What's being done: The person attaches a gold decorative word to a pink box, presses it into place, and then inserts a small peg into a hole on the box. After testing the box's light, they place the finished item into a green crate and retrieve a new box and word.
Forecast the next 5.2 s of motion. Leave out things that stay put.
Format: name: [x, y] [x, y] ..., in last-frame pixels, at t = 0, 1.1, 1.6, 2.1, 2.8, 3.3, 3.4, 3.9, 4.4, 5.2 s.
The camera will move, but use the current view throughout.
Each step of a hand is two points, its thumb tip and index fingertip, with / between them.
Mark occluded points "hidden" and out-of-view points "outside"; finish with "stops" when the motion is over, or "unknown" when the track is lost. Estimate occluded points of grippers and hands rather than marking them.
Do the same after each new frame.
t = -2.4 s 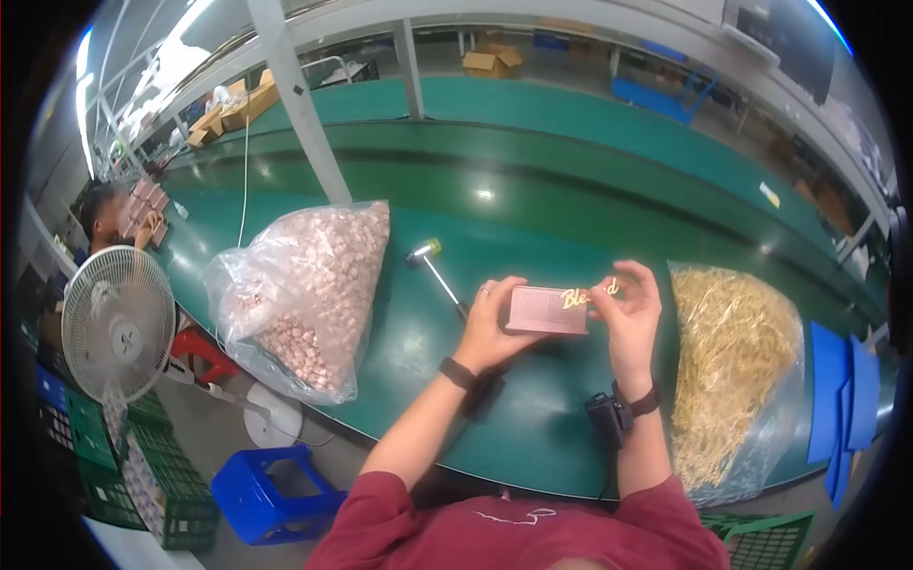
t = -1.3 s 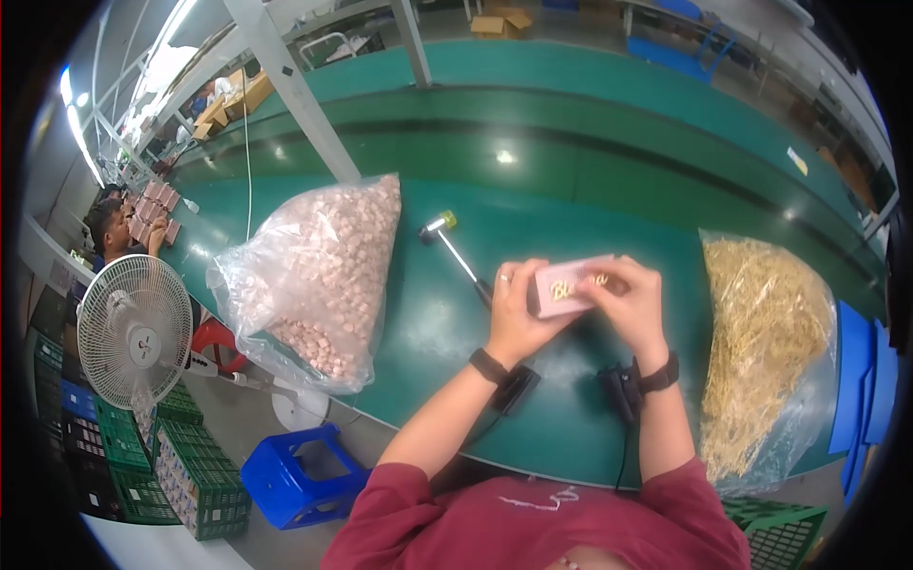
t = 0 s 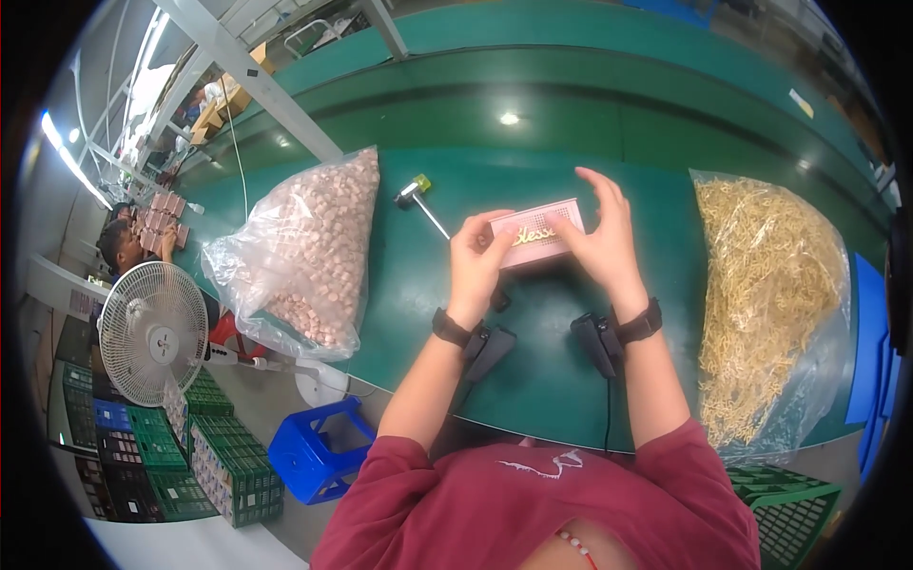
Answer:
pink box: [538, 235] [534, 249] [529, 239] [547, 236] [544, 238] [547, 238] [552, 237] [553, 193] [565, 203] [566, 199]
left hand: [512, 230]/[511, 217] [535, 243]/[482, 204] [526, 235]/[494, 208] [535, 230]/[500, 211] [524, 229]/[499, 212] [526, 226]/[509, 202] [530, 225]/[513, 202] [501, 185]/[526, 175] [543, 201]/[546, 175] [563, 206]/[565, 188]
right hand: [557, 216]/[581, 170] [552, 228]/[567, 198] [548, 234]/[573, 195] [551, 244]/[570, 195] [556, 235]/[558, 190] [570, 224]/[579, 178] [572, 224]/[582, 176] [569, 223]/[593, 166] [579, 226]/[580, 185] [576, 223]/[584, 183]

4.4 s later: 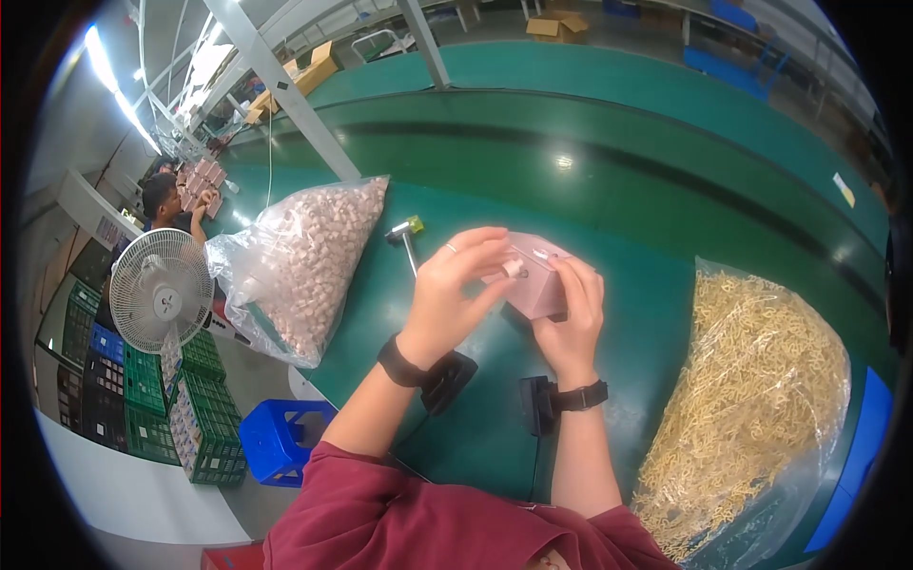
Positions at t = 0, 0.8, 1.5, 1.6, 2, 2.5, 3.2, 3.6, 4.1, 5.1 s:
small pink peg: [514, 266] hidden hidden hidden hidden hidden hidden hidden [505, 283] hidden
left hand: [500, 272]/[507, 246] [517, 281]/[524, 264] [512, 285]/[523, 266] [512, 285]/[523, 268] [511, 280]/[507, 269] [522, 286]/[516, 278] [518, 272]/[492, 290] [516, 291]/[498, 297] [509, 290]/[501, 278] [523, 284]/[512, 285]

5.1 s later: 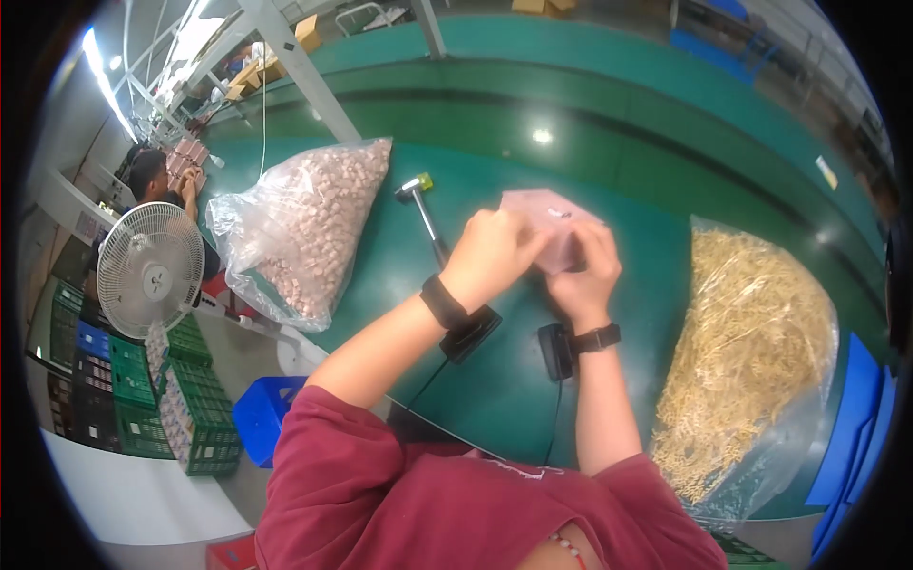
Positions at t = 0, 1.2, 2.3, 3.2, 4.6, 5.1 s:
pink box: [551, 228] [557, 226] [545, 227] [579, 226] hidden outside
small pink peg: hidden [554, 229] hidden [597, 230] hidden hidden
left hand: [544, 235]/[531, 237] [552, 234]/[544, 230] [544, 245]/[551, 228] [539, 241]/[535, 199] [117, 408]/[91, 340] [451, 305]/[460, 262]
right hand: [560, 250]/[567, 223] [560, 251]/[570, 223] [549, 253]/[568, 225] [644, 234]/[622, 228] unknown

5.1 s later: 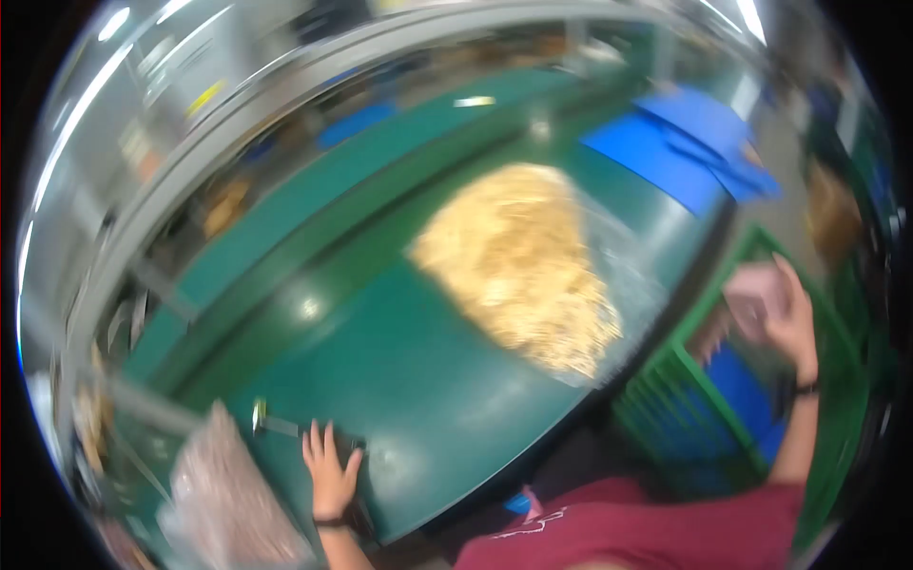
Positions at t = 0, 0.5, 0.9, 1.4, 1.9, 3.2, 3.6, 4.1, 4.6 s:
pink box: [756, 296] [746, 364] [676, 392] [701, 378] hidden hidden hidden hidden hidden
left hand: [355, 455]/[329, 427] [347, 465]/[321, 448] [339, 468]/[306, 445] [351, 472]/[328, 450] [228, 560]/[219, 556] [224, 517]/[222, 512] [204, 517]/[196, 518] [310, 382]/[316, 375] [343, 381]/[352, 379]
right hand: [772, 318]/[778, 262] [745, 374]/[751, 349] [677, 400]/[682, 387] [673, 375]/[678, 375] unknown

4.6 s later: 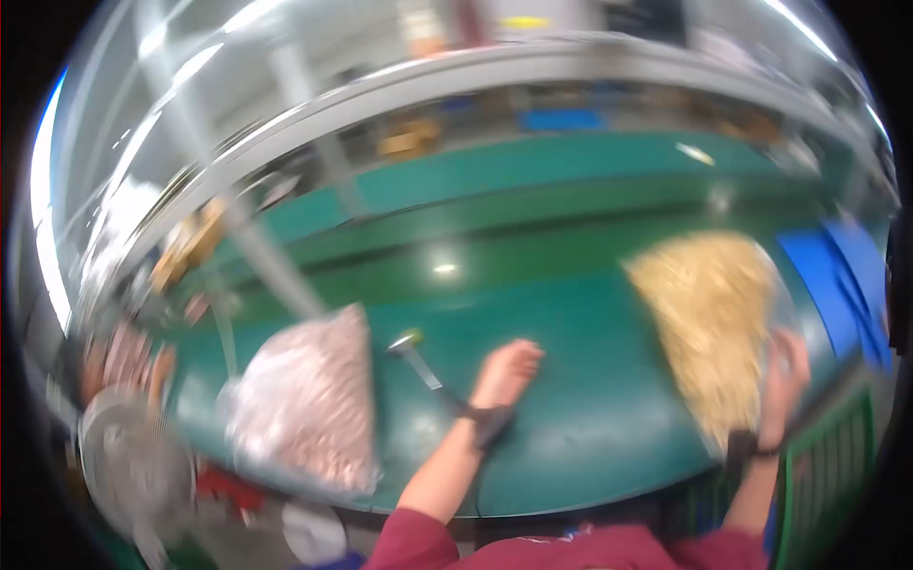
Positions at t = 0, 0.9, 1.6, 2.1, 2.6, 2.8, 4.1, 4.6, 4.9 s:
gold Blessed word: hidden [548, 334] [530, 339] [529, 339] [533, 336] [532, 334] [543, 336] [538, 333] [532, 323]
right hand: [774, 347]/[773, 339] [545, 332]/[547, 332] [536, 332]/[535, 325] [536, 332]/[535, 325] [538, 332]/[537, 328] [537, 333]/[536, 329] [542, 330]/[539, 323] [540, 328]/[539, 321] [535, 333]/[535, 327]

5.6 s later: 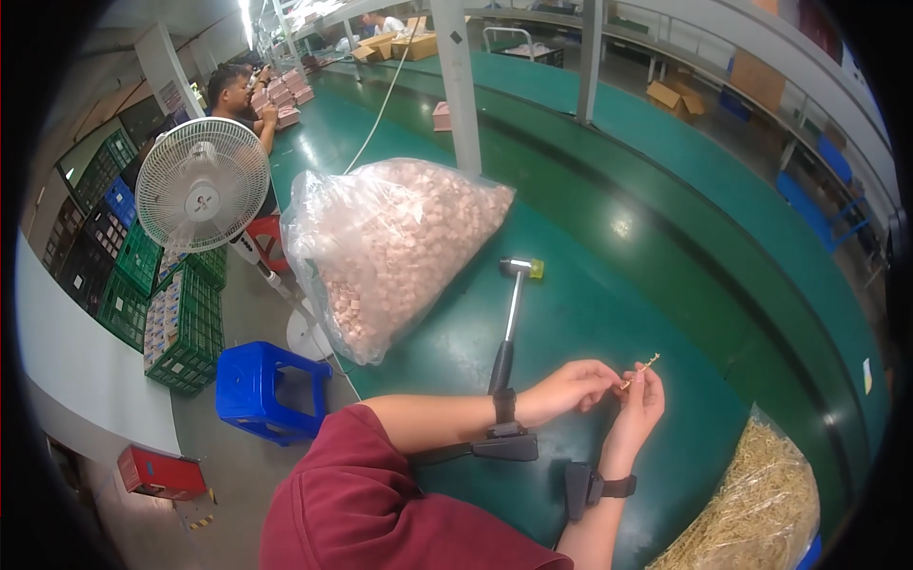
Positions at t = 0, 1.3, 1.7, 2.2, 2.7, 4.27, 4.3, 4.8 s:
left hand: [608, 382]/[619, 381] [613, 386]/[609, 380] [612, 391]/[603, 389] [611, 384]/[609, 378] [615, 383]/[610, 390] [618, 407]/[604, 397] [619, 408]/[605, 397] [613, 400]/[602, 393]
right hand: [640, 372]/[634, 366] [628, 371]/[631, 375] [624, 373]/[630, 382] [634, 373]/[635, 382] [632, 372]/[635, 383] [644, 373]/[647, 383] [646, 373]/[648, 383] [638, 368]/[640, 379]

